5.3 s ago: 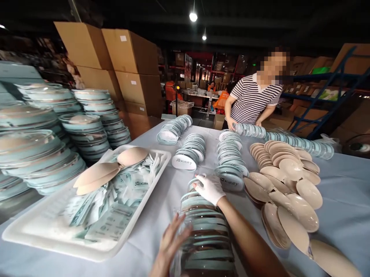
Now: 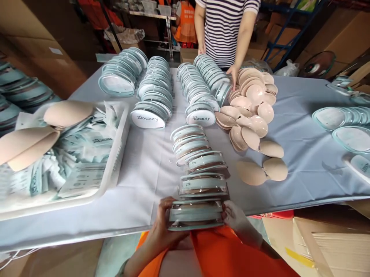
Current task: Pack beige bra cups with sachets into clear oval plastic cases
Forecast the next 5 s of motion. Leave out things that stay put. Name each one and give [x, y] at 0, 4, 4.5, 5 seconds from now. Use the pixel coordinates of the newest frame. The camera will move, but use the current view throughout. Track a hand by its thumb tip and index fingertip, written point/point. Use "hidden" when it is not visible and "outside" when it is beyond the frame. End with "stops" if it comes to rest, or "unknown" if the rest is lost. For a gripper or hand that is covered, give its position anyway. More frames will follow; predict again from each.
stack of filled oval plastic cases: [197, 192] hidden outside outside
clear oval plastic case: hidden hidden [211, 133] [216, 115]

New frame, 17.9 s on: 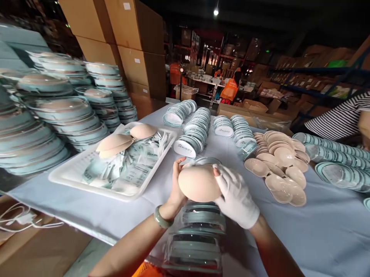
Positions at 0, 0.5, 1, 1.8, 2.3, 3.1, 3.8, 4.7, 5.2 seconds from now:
row of clear oval plastic cases: [198, 223] [204, 204] [207, 213] [204, 214] [203, 213] [208, 219] [205, 217] stops
pair of beige bra cups: [199, 183] [214, 218] [208, 231] [212, 239] [255, 223] [247, 207] [247, 207] [247, 207] [231, 220]
left hand: [198, 169]/[188, 159] [200, 241]/[197, 203] [198, 249]/[197, 205] [206, 216]/[209, 216] [194, 220]/[198, 219] [193, 223]/[205, 221] [195, 214]/[205, 215] [189, 228]/[195, 233] [195, 222]/[197, 229]
right hand: [208, 189]/[207, 170] [220, 217]/[214, 213] [214, 224]/[214, 229] [222, 240]/[225, 239] [269, 221]/[270, 223] [216, 229]/[216, 215] [208, 246]/[215, 230] unknown

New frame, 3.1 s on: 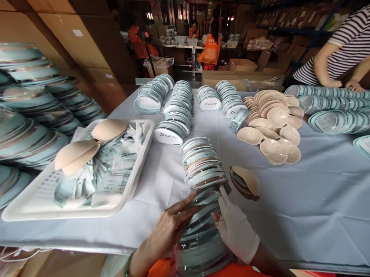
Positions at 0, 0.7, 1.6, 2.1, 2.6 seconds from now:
pair of beige bra cups: [245, 182] [245, 182] [245, 182] [230, 197] [211, 210]
left hand: [189, 214]/[202, 208] [189, 206]/[200, 202] [186, 219]/[193, 221] [191, 211]/[196, 215] [194, 213]/[197, 209]
right hand: [215, 210]/[215, 195] [208, 231]/[215, 211] unknown

